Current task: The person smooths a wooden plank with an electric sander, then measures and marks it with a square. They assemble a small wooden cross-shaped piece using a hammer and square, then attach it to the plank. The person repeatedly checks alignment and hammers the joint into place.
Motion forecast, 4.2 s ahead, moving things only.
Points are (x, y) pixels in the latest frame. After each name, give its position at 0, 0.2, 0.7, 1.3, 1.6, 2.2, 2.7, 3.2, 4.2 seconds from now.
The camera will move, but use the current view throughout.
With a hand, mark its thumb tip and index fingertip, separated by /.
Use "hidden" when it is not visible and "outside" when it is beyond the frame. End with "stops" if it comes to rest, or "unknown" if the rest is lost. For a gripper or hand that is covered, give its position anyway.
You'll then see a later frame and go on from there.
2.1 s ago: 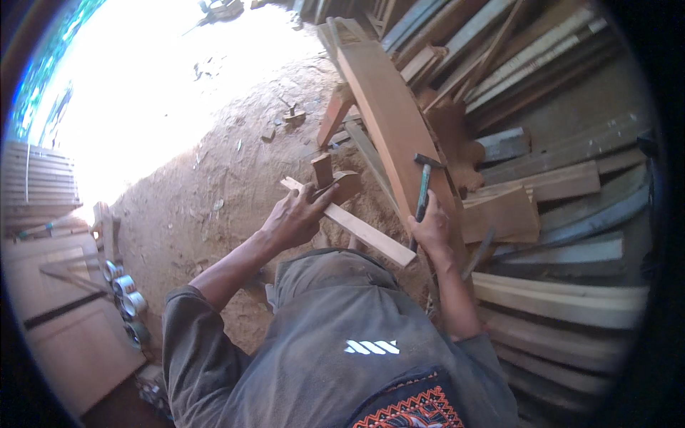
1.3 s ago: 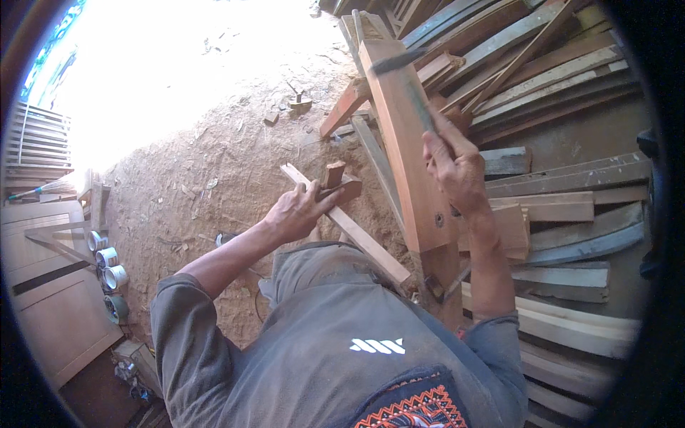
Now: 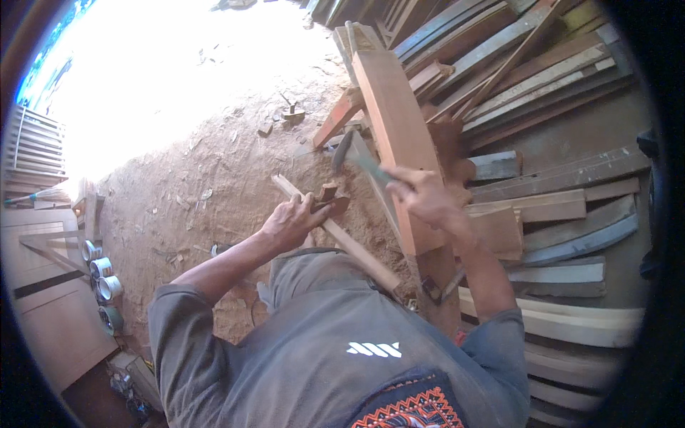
hammer with green and black handle: (375, 171) (363, 187) (418, 205) (303, 208) (324, 215) (417, 223) stops
cross-shaped wooden marking gauge: (322, 216) (323, 213) (238, 187) (263, 194) (278, 201) (273, 187) (280, 183) (320, 184) (309, 189)
metal try square: (455, 279) (455, 279) (455, 279) (455, 279) (455, 279) (455, 279) (455, 279) (489, 262) (503, 152)
left hand: (308, 222)/(333, 205) (308, 222)/(330, 204) (223, 194)/(245, 184) (253, 196)/(269, 190) (269, 203)/(287, 199) (251, 201)/(285, 191) (261, 201)/(296, 184) (322, 196)/(325, 187) (301, 186)/(316, 193)
right hand: (389, 182)/(384, 161) (382, 192)/(377, 174) (420, 222)/(418, 212) (344, 236)/(337, 203) (349, 231)/(346, 203) (412, 238)/(419, 224) (459, 292)/(474, 292) (448, 291)/(452, 294) (506, 259)/(513, 251)

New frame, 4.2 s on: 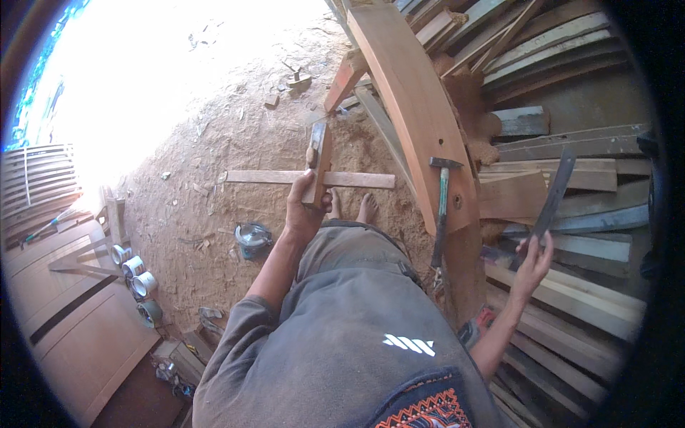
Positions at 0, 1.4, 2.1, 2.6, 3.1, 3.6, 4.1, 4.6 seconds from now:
cross-shaped wooden marking gauge: (316, 173) (300, 194) (276, 235) (281, 242) (281, 241) (283, 239) stops
metal try square: (548, 212) (362, 191) (312, 208) (315, 208) (319, 207) (322, 205) stops
left hand: (306, 173)/(325, 176) (291, 188)/(306, 192) (267, 227)/(282, 226) (271, 235)/(286, 232) (271, 232)/(286, 232) (274, 231)/(288, 231) (275, 229)/(289, 230) (277, 227)/(291, 229)
right hand: (534, 240)/(541, 230) (390, 190)/(401, 186) (349, 198)/(358, 188) (346, 201)/(353, 191) (347, 201)/(356, 191) (349, 200)/(358, 191) stops

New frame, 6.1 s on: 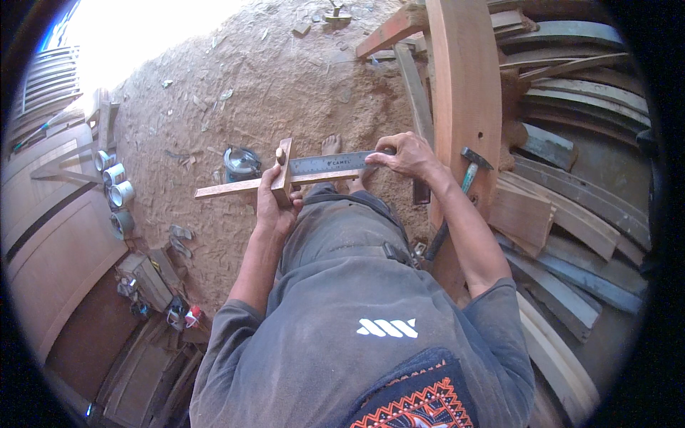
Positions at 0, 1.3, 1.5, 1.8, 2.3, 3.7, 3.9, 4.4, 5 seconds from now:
hammer with green and black handle: (466, 187) (466, 187) (466, 187) (466, 187) (457, 210) (451, 245) (433, 219) (406, 219) (433, 192)
cross-shaped wooden marking gauge: (281, 179) (311, 135) (319, 129) (323, 129) (340, 149) (324, 132) (327, 130) (305, 119) (302, 110)
metal try square: (353, 162) (494, 269) (487, 267) (498, 269) (496, 306) stops
left hand: (276, 165)/(290, 170) (305, 133)/(320, 137) (324, 146)/(316, 119) (335, 159)/(319, 113) (324, 164)/(349, 134) (315, 160)/(323, 123) (315, 160)/(325, 122) (287, 115)/(317, 117) (271, 115)/(309, 113)
right hand: (368, 163)/(378, 155) (483, 263)/(474, 262) (465, 259)/(465, 261) (464, 248)/(475, 252) (440, 220)/(456, 220) (443, 231)/(464, 203) (437, 223)/(453, 193) (402, 217)/(418, 186) (417, 199)/(426, 174)

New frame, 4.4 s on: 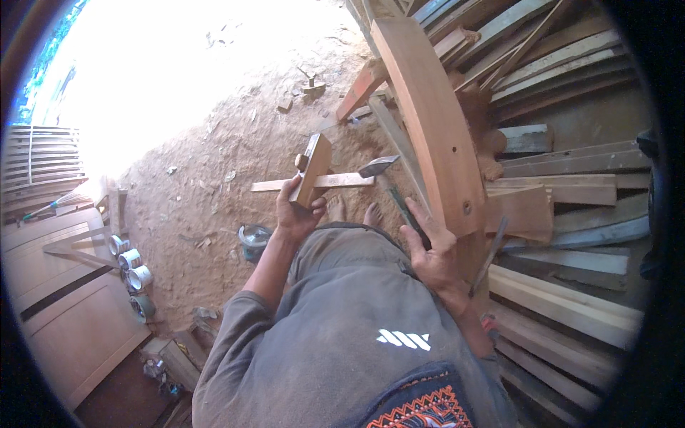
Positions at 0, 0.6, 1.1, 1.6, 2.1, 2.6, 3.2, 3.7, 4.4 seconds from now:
hammer with green and black handle: (402, 205) (421, 194) (408, 178) (394, 190) (473, 252) (460, 257) stops
cross-shaped wooden marking gauge: (309, 177) (307, 167) (305, 155) (332, 162) (321, 171) (327, 167) (327, 170) (332, 184) (331, 190)
metal try square: (490, 255) (490, 255) (490, 255) (490, 255) (490, 255) (498, 249) (547, 217) (455, 184) (445, 179)
left hand: (295, 176)/(319, 173) (282, 176)/(313, 168) (278, 165)/(317, 155) (320, 171)/(335, 171) (316, 173)/(329, 171) (323, 167)/(335, 166) (324, 171)/(334, 172) (326, 186)/(335, 189) (323, 190)/(334, 195)
right hand: (407, 227)/(411, 197) (416, 213)/(419, 193) (400, 197)/(399, 178) (399, 208)/(397, 181) (468, 249)/(469, 244) (472, 273)/(484, 277) (525, 245)/(520, 242) (427, 184)/(443, 191) (419, 188)/(441, 193)

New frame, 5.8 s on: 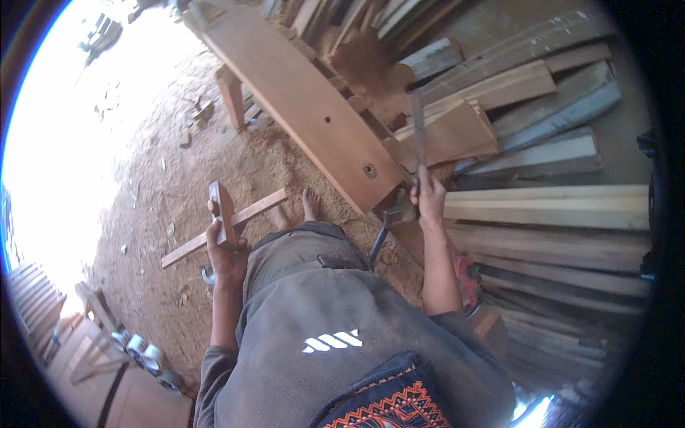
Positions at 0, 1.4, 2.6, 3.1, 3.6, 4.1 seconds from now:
hammer with green and black handle: (380, 238) (232, 198) (163, 194) stops
cross-shaped wooden marking gauge: (224, 223) (227, 288) (152, 146) (135, 88) (202, 95) (198, 213)
metal try square: (420, 155) (439, 199) stops
left hand: (215, 222)/(229, 217) (221, 281)/(231, 280) (163, 164)/(146, 149) (132, 103)/(126, 75) (134, 92)/(154, 40) (215, 49)/(257, 8)
right hand: (421, 169)/(414, 182) (257, 206)/(257, 184) (159, 159)/(155, 140) (129, 94)/(155, 86) (198, 112)/(212, 109) (198, 198)/(231, 192)

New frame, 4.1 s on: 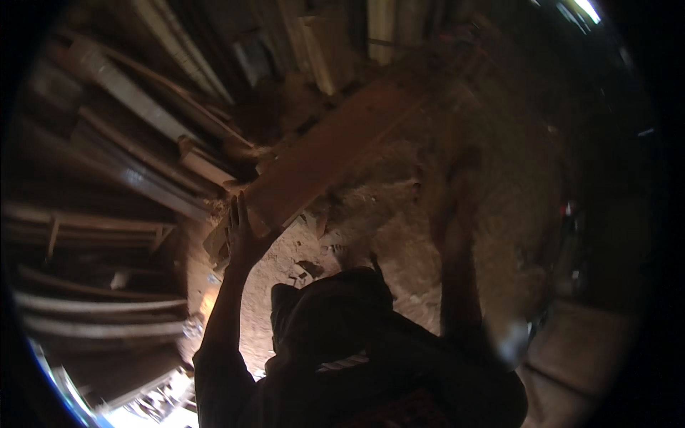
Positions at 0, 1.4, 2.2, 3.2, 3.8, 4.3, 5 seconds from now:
cross-shaped wooden marking gauge: (460, 182) (326, 246) (324, 245) (377, 186) (372, 200) (397, 165) (426, 141)
left hand: (282, 229)/(241, 190) (291, 220)/(281, 175) (281, 228)/(286, 198) (280, 228)/(284, 199) (325, 194)/(305, 160) (324, 204)/(301, 171) (321, 210)/(300, 178)
right hand: (454, 178)/(440, 164) (313, 241)/(335, 242) (308, 232)/(338, 229) (355, 173)/(382, 172) (357, 181)/(383, 180) (382, 147)/(409, 141) (407, 124)/(429, 124)

